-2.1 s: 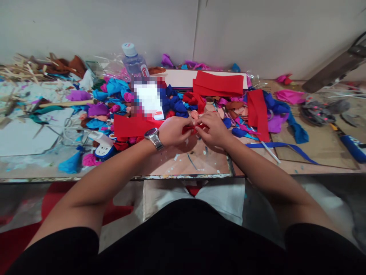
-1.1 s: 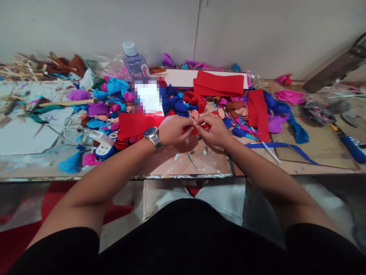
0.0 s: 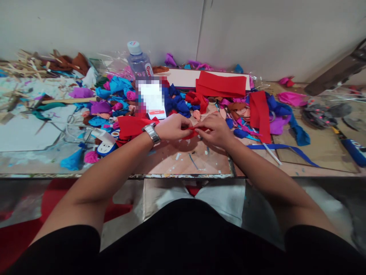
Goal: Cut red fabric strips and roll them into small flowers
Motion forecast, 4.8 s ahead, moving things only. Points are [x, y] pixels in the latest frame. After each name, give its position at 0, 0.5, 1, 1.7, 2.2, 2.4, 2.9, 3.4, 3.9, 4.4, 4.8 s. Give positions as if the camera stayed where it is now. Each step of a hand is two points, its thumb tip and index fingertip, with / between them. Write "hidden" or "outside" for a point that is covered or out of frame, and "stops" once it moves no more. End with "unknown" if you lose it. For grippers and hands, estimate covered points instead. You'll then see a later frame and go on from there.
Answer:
long red fabric strip: [142, 126] [142, 124] [142, 124] [145, 126] [147, 122] [148, 122] [147, 124] [146, 125] [194, 128] [184, 125] [185, 129]
left hand: [192, 132]/[191, 135] [193, 128]/[190, 134] [193, 130]/[191, 132] [197, 128]/[195, 130] [195, 127]/[194, 128] [196, 128]/[196, 129] [194, 130]/[195, 131] [194, 130]/[194, 131] [188, 125]/[189, 127] [175, 118]/[178, 121] [180, 122]/[180, 127]
right hand: [195, 130]/[193, 130] [195, 130]/[193, 131] [195, 130]/[194, 130] [198, 129]/[197, 128] [200, 128]/[199, 128] [200, 129]/[200, 130] [199, 130]/[200, 131] [199, 130]/[200, 132] [203, 126]/[204, 126] [205, 124]/[205, 125] [203, 128]/[203, 129]

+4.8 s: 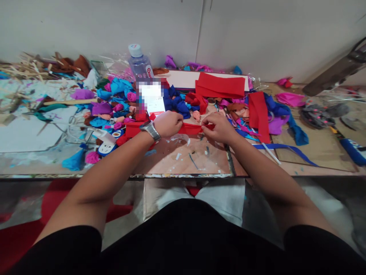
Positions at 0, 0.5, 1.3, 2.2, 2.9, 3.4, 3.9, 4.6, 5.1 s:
long red fabric strip: [185, 129] [189, 134] [192, 136] [192, 136] [190, 136] [186, 136] [193, 133] stops
left hand: [180, 122]/[180, 127] [188, 126]/[185, 133] [195, 132]/[192, 135] [194, 133]/[189, 137] [192, 131]/[189, 136] [195, 129]/[190, 134] [195, 129]/[194, 131] [194, 131]/[193, 131] [192, 133]/[194, 133]
right hand: [203, 128]/[203, 129] [199, 133]/[199, 134] [197, 132]/[198, 134] [197, 132]/[196, 133] [196, 131]/[194, 130] [195, 130]/[194, 129] [196, 129]/[197, 130] [198, 130]/[199, 131] [199, 131]/[199, 133]

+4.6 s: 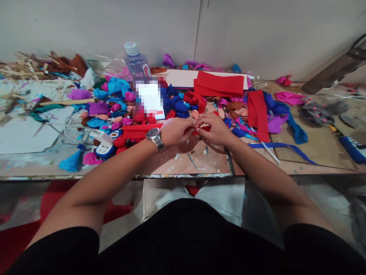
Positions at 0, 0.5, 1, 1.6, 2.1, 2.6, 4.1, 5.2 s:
long red fabric strip: [194, 133] [194, 133] [193, 132] [191, 133] [191, 134] [191, 135] [184, 138] [177, 140]
left hand: [192, 130]/[192, 131] [191, 132]/[192, 132] [189, 130]/[189, 132] [185, 130]/[185, 133] [188, 131]/[188, 134] [190, 133]/[187, 135] stops

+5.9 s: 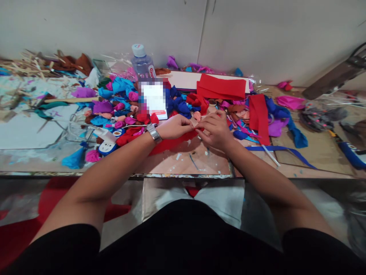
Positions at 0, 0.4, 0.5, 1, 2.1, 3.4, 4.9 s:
long red fabric strip: [180, 140] [180, 140] [180, 140] [195, 134] [193, 136] [181, 143] [178, 146]
left hand: [195, 129]/[189, 136] [194, 129]/[190, 135] [194, 129]/[189, 136] [195, 130]/[191, 134] [190, 134]/[189, 137] [192, 142]/[186, 142] [197, 137]/[194, 144]

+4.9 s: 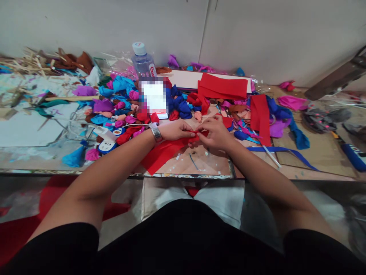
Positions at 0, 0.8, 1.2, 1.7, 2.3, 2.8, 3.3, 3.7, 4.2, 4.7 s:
long red fabric strip: [178, 145] [178, 142] [178, 141] [193, 135] [189, 137] [190, 136] [193, 136] [194, 136] [185, 140] [183, 141]
left hand: [198, 137]/[195, 143] [199, 132]/[195, 139] [196, 131]/[193, 138] [196, 131]/[193, 135] [196, 132]/[191, 136] [197, 130]/[193, 135] [199, 132]/[197, 135] [198, 131]/[194, 136] [196, 133]/[193, 138] [196, 136]/[190, 141]

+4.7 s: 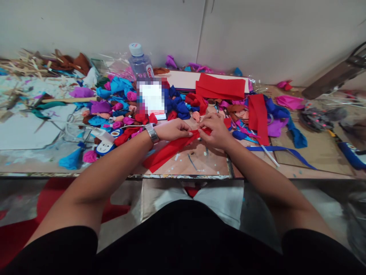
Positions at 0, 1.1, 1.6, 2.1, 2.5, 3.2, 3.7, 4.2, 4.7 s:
long red fabric strip: [182, 142] [181, 140] [181, 140] [190, 137] [191, 137] [192, 137] [193, 136] [192, 136] [192, 132]
left hand: [194, 136]/[189, 142] [196, 132]/[193, 139] [196, 133]/[193, 138] [196, 132]/[190, 138] [195, 133]/[189, 138] [196, 133]/[188, 138] [197, 133]/[192, 136] [195, 135]/[192, 139] [190, 139]/[196, 141]

